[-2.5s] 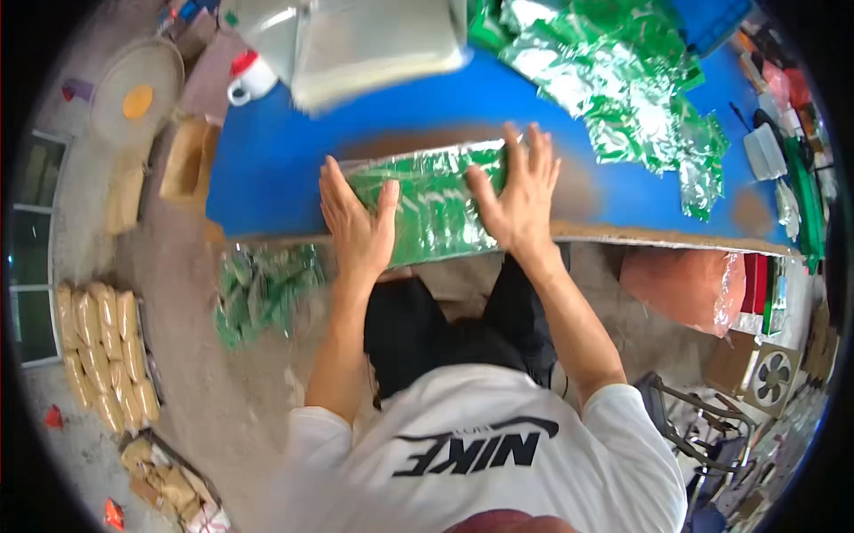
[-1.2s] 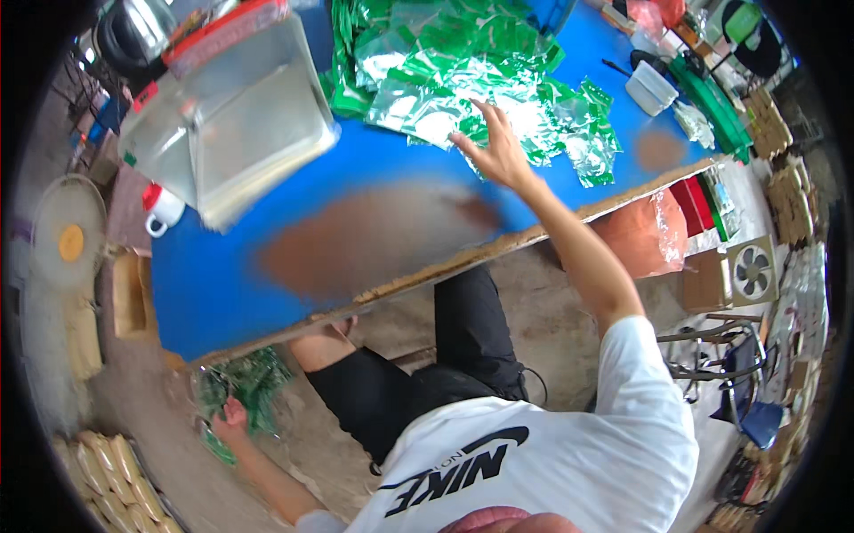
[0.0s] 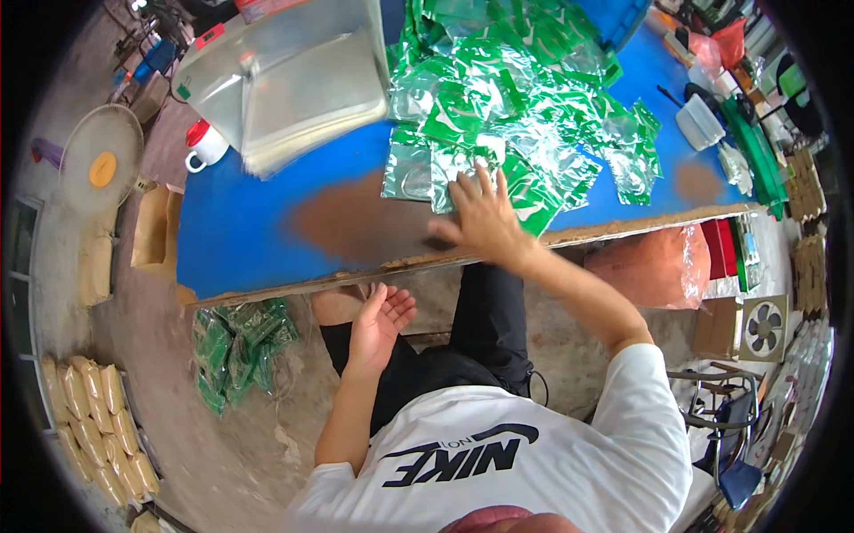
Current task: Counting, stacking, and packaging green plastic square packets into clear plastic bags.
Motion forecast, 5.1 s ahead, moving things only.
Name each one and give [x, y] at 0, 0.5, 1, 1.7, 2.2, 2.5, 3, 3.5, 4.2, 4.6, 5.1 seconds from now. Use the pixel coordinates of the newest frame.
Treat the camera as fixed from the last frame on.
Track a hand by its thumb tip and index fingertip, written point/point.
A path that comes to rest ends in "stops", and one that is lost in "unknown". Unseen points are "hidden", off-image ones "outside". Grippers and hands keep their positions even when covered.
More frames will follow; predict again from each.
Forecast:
stack of green plastic packets: hidden [351, 268] [355, 284] [386, 266] [380, 270] [359, 283] [362, 273] [377, 271] [344, 276] [350, 256] [331, 233]
green plastic packet: hidden [454, 180] [411, 228] hidden hidden hidden hidden hidden hidden hidden hidden
green plastic packet: [531, 197] [524, 197] [524, 197] [473, 233] hidden hidden hidden hidden hidden hidden hidden
left hand: [378, 285]/[394, 288] [362, 279]/[360, 267] [367, 308]/[356, 286] [391, 285]/[385, 269] [393, 287]/[385, 268] [371, 309]/[364, 286] [373, 299]/[358, 279] [387, 294]/[385, 275] [344, 320]/[326, 283] [356, 292]/[337, 259] [354, 288]/[315, 226]
right hand: [439, 217]/[455, 180] [393, 248]/[395, 219] [421, 274]/[410, 253] [509, 258]/[505, 243] [404, 237]/[416, 217] [393, 239]/[397, 200] [440, 198]/[450, 179] [407, 223]/[404, 210] [424, 236]/[421, 228] [403, 253]/[402, 243] [453, 211]/[451, 206]

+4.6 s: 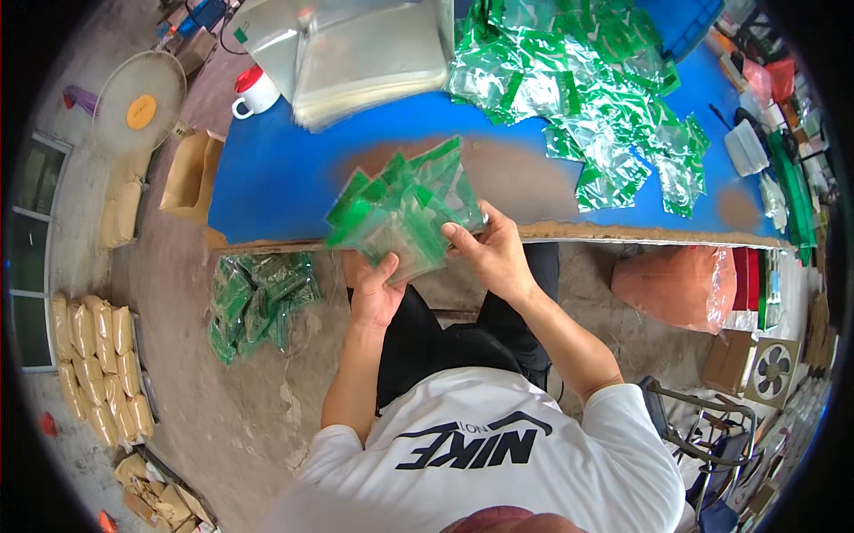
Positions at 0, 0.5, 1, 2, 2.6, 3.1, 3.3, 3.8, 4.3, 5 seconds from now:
stack of green plastic packets: [394, 220] [380, 192] [418, 210] [378, 247] [394, 241] [346, 259] [341, 264] [377, 242] [388, 238] [380, 250]
green plastic packet: hidden hidden hidden hidden [460, 134] [431, 186] [410, 208] [489, 168] hidden hidden
left hand: [394, 257]/[379, 222] [396, 251]/[364, 183] [425, 249]/[419, 219] [385, 281]/[373, 246] [402, 278]/[397, 253] [358, 291]/[351, 262] [351, 297]/[355, 262] [395, 260]/[395, 241] [398, 259]/[396, 239] [383, 286]/[375, 259]
right hand: [450, 223]/[450, 214] [504, 189]/[501, 185] [459, 211]/[459, 205] [455, 168]/[464, 122] [441, 247]/[433, 218] [416, 251]/[420, 203] [412, 239]/[418, 218] [490, 192]/[498, 151] [426, 248]/[444, 228] [430, 169]/[444, 134]

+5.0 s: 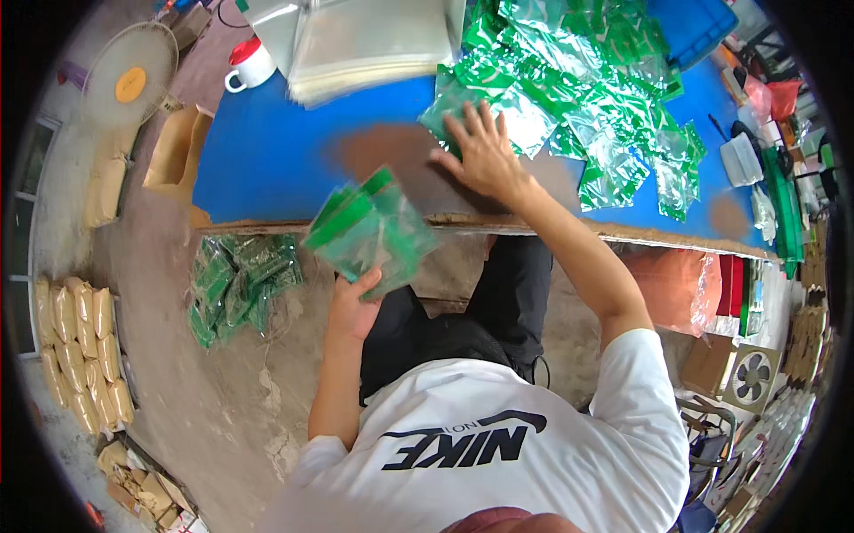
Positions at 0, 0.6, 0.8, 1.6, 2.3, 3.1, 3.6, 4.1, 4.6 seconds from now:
stack of green plastic packets: [371, 235] [342, 238] [359, 231] [387, 228] [381, 231] [378, 232] [367, 231] [422, 293] [345, 253]
green plastic packet: hidden [540, 281] [580, 241] hidden hidden hidden hidden hidden hidden
left hand: [374, 271]/[365, 243] [335, 272]/[340, 248] [357, 262]/[361, 236] [392, 261]/[385, 232] [373, 251]/[388, 229] [383, 261]/[377, 234] [366, 268]/[359, 237] [404, 315]/[407, 266] [346, 300]/[340, 260]
right hand: [429, 154]/[445, 119] [552, 270]/[539, 261] [600, 250]/[597, 244] [458, 221]/[458, 182] [429, 197]/[426, 195] [439, 126]/[470, 110] [431, 159]/[448, 131] [466, 237]/[469, 230] [439, 130]/[447, 115]

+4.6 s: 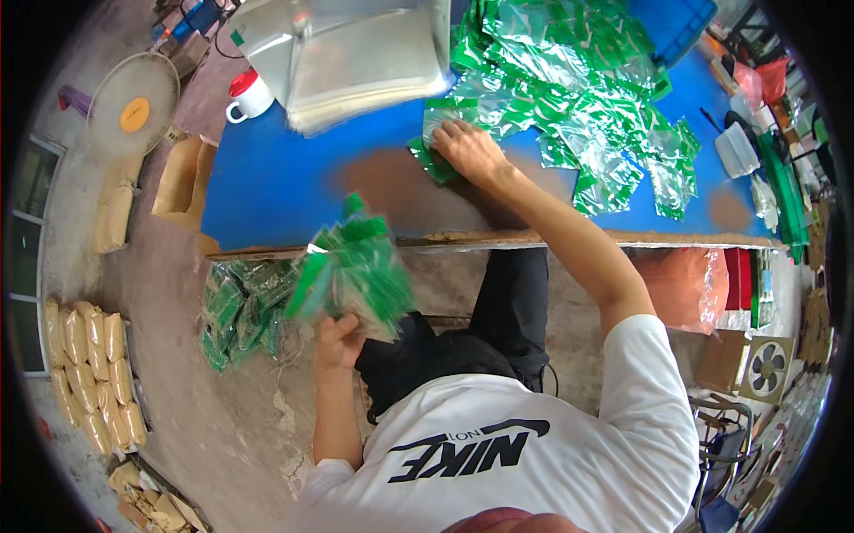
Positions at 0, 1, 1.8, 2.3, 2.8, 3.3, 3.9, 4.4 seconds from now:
stack of green plastic packets: [350, 273] [370, 246] [378, 252] [384, 250] [364, 261] [360, 279] [371, 251] [377, 252]
left hand: [352, 318]/[345, 280] [347, 289]/[363, 270] [382, 280]/[380, 255] [391, 280]/[382, 252] [367, 294]/[365, 271] [359, 317]/[357, 291] [366, 295]/[387, 249] [375, 295]/[372, 262]
right hand: [434, 149]/[440, 134] [565, 265]/[567, 283] [490, 205]/[481, 195] [462, 98]/[493, 73] [441, 227]/[440, 181] [438, 240]/[440, 188] [440, 222]/[445, 209] [440, 230]/[436, 217]

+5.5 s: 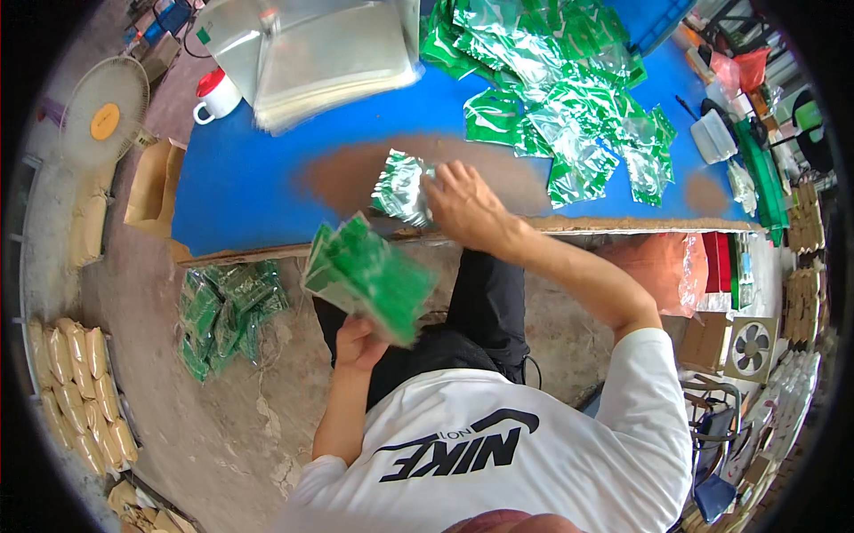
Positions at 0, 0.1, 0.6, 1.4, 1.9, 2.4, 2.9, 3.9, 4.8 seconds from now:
stack of green plastic packets: [367, 277] [381, 255] [368, 259] [412, 271] [367, 264] [371, 249] [385, 249] [380, 260] [385, 247]
left hand: [362, 321]/[373, 283] [377, 306]/[383, 275] [362, 294]/[368, 268] [407, 314]/[403, 275] [355, 305]/[363, 271] [365, 290]/[369, 263] [379, 289]/[378, 263] [366, 298]/[372, 266] [356, 269]/[393, 235]
right hand: [436, 205]/[432, 186] [433, 223]/[427, 209] [485, 230]/[469, 217] [477, 177]/[495, 161] [450, 191]/[476, 158] [472, 175]/[496, 142] [532, 177]/[553, 165] [510, 222]/[529, 158] [431, 286]/[408, 254]

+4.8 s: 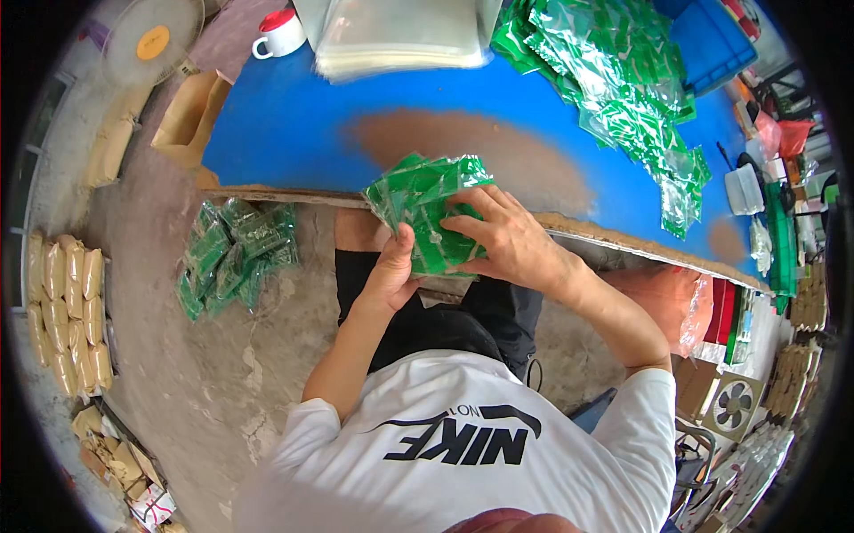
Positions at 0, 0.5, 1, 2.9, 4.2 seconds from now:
stack of green plastic packets: [427, 213] [435, 212] [422, 195] [453, 212] [482, 145]
green plastic packet: hidden [477, 138] [553, 107] stops
left hand: [397, 226]/[434, 206] [436, 229]/[435, 206] [434, 223]/[428, 198] [437, 224]/[451, 194] [467, 183]/[467, 146]
right hand: [463, 260]/[450, 224] [495, 143]/[491, 139] [490, 147]/[502, 160] [497, 177]/[513, 148] [528, 190]/[546, 136]

